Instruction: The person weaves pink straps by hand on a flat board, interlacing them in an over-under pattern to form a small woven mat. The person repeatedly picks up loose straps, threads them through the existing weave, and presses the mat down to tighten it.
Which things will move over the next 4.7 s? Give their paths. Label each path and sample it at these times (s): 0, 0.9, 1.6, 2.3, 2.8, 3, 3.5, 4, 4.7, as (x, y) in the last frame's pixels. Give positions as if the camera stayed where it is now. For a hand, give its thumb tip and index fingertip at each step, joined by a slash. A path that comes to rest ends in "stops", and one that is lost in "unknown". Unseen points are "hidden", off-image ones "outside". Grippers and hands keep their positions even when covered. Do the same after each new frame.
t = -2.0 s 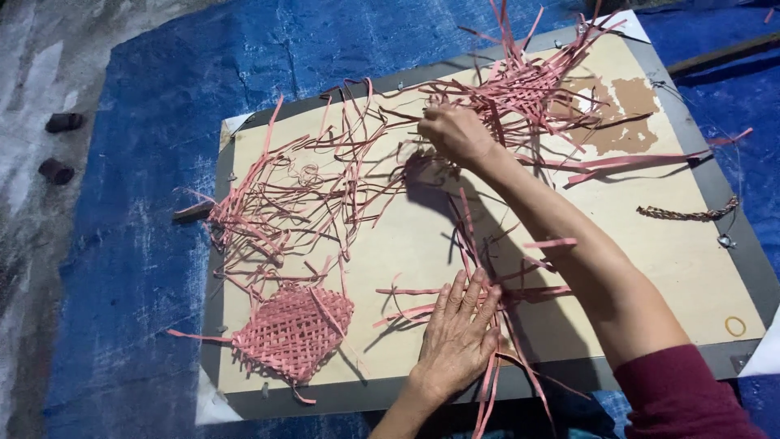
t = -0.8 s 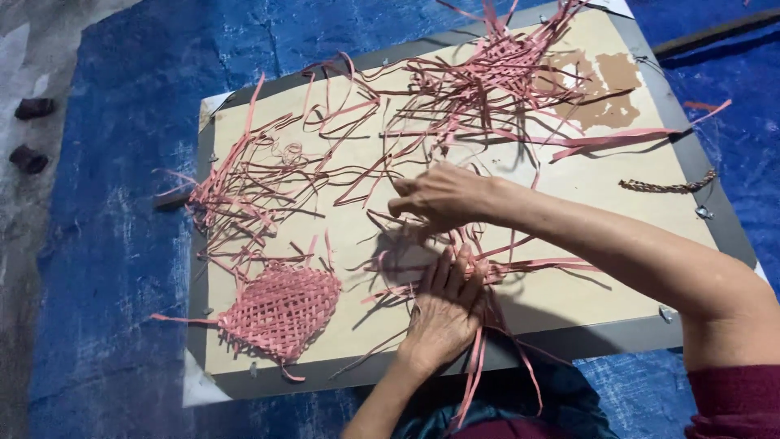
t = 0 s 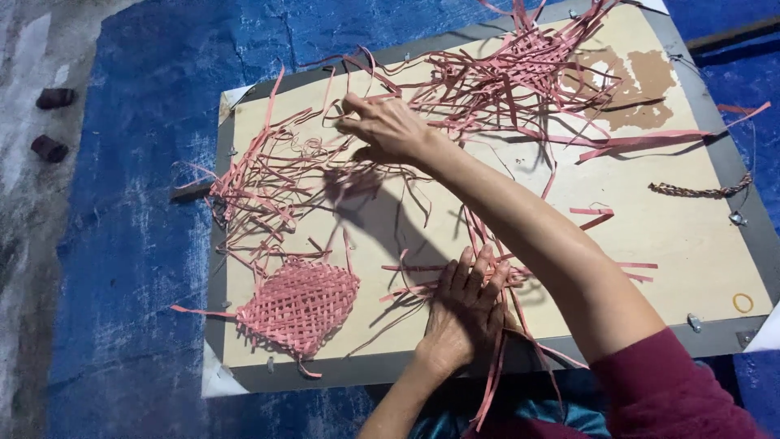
loose narrow pink strap: (341, 116) (329, 95) (520, 251) (543, 239) (534, 242) (529, 246) (533, 246) (527, 248) (527, 249)
right hand: (360, 133)/(335, 118) (352, 68)/(322, 90) (522, 251)/(524, 246) (564, 243)/(562, 243) (551, 250)/(549, 257) (541, 253)/(539, 260) (537, 240)/(540, 242) (543, 243)/(533, 238) (538, 244)/(532, 238)

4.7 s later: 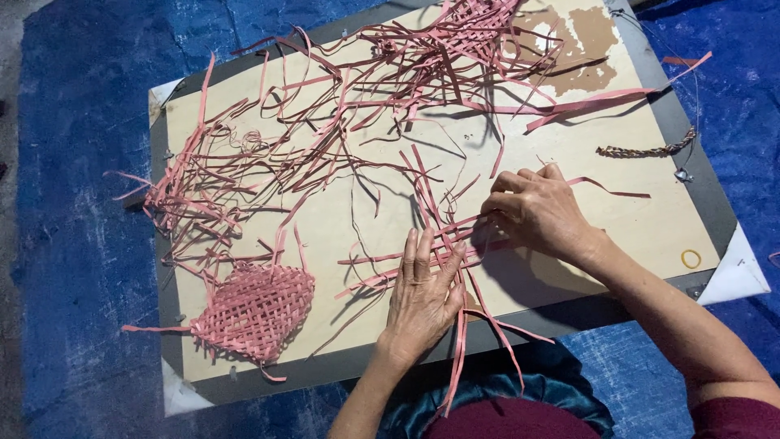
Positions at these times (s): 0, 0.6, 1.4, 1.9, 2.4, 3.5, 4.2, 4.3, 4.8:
loose narrow pink strap: (484, 223) (481, 225) (482, 224) (482, 223) (479, 224) (495, 211) (488, 246) (490, 245) (519, 224)
right hand: (495, 217)/(488, 212) (498, 218)/(490, 217) (498, 217)/(490, 216) (496, 219)/(489, 214) (488, 227)/(486, 217) (512, 213)/(506, 216) (502, 250)/(493, 254) (509, 253)/(501, 252) (518, 329)/(544, 242)

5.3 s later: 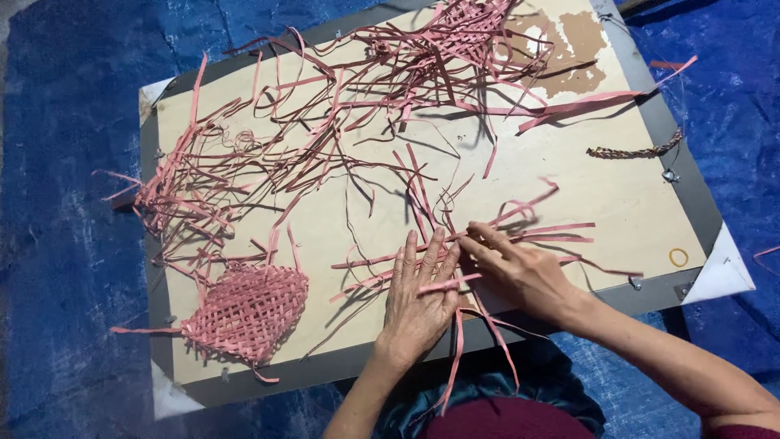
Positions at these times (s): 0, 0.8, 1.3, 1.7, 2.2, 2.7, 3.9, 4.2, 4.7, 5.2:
small unfinished weave of pink straps: (441, 255) (442, 255) (442, 251) (439, 248) (429, 213) (423, 202) stops
left hand: (454, 287)/(460, 248) (452, 288)/(458, 242) (454, 283)/(453, 236) (452, 284)/(452, 234) (435, 243)/(435, 201) (430, 233)/(430, 188) (432, 238)/(445, 200) stops
right hand: (486, 263)/(459, 238) (479, 276)/(457, 252) (479, 264)/(451, 235) (483, 286)/(457, 258) (470, 245)/(440, 216) (468, 236)/(433, 204) (483, 228)/(443, 212) (476, 191)/(443, 166) (534, 179)/(505, 157) (408, 195)/(411, 175)

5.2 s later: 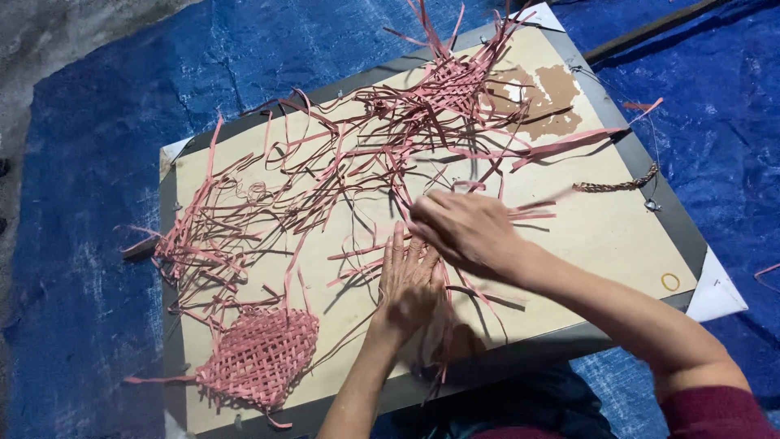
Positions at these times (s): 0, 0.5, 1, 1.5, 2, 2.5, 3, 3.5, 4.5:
left hand: (439, 270)/(448, 239) (436, 270)/(441, 238) (438, 269)/(443, 236) (444, 266)/(437, 227) (422, 274)/(431, 235) (453, 281)/(447, 243) (450, 280)/(448, 241) (451, 282)/(445, 250) (448, 284)/(445, 256)
right hand: (412, 232)/(413, 214) (448, 191)/(450, 198) (468, 196)/(455, 193) (449, 216)/(445, 212) (444, 217)/(443, 212) (455, 203)/(452, 200) (524, 84)/(522, 87) (457, 201)/(449, 198) (443, 216)/(442, 213)

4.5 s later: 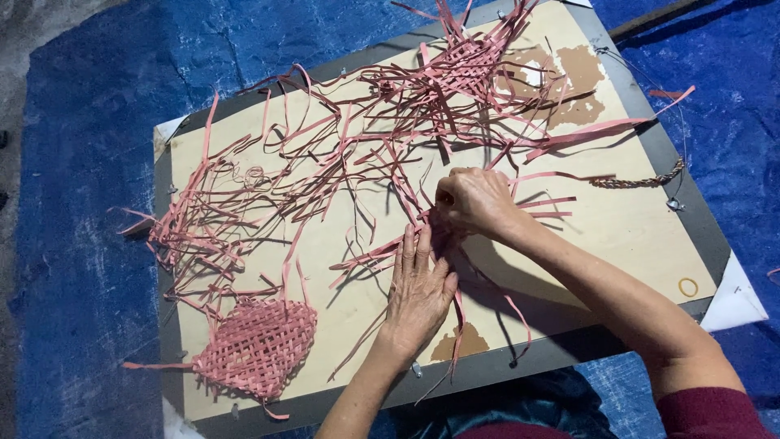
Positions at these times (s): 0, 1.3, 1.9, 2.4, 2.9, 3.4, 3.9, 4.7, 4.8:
left hand: (454, 276)/(452, 248) (452, 279)/(447, 260) (452, 280)/(459, 242) (455, 277)/(454, 247) (457, 276)/(458, 243) (459, 277)/(460, 243) (458, 278)/(461, 245) (421, 251)/(419, 242) (422, 248)/(422, 239)
right hand: (451, 204)/(450, 202) (449, 210)/(448, 193) (432, 207)/(428, 200) (448, 211)/(443, 205) (454, 209)/(442, 214) (456, 213)/(443, 217) (460, 220)/(453, 216) (457, 218)/(455, 218) (454, 221)/(454, 217)

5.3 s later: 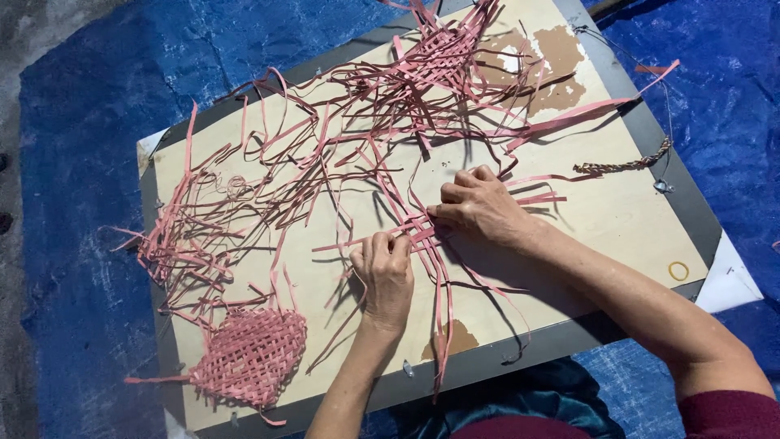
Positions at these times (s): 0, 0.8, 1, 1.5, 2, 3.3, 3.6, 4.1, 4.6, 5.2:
left hand: (407, 249)/(407, 251) (407, 251)/(409, 240) (406, 250)/(404, 231) (409, 250)/(397, 215) (409, 249)/(397, 213) (410, 248)/(401, 225) (410, 248)/(398, 219) (402, 253)/(401, 224) (416, 252)/(423, 225) (417, 251)/(425, 224)
right hand: (434, 217)/(441, 212) (436, 225)/(445, 212) (440, 225)/(447, 213) (430, 227)/(409, 215) (432, 227)/(415, 210) (429, 227)/(410, 214) (433, 223)/(417, 209) (436, 227)/(416, 213) (433, 220)/(422, 208) (459, 269)/(453, 239)

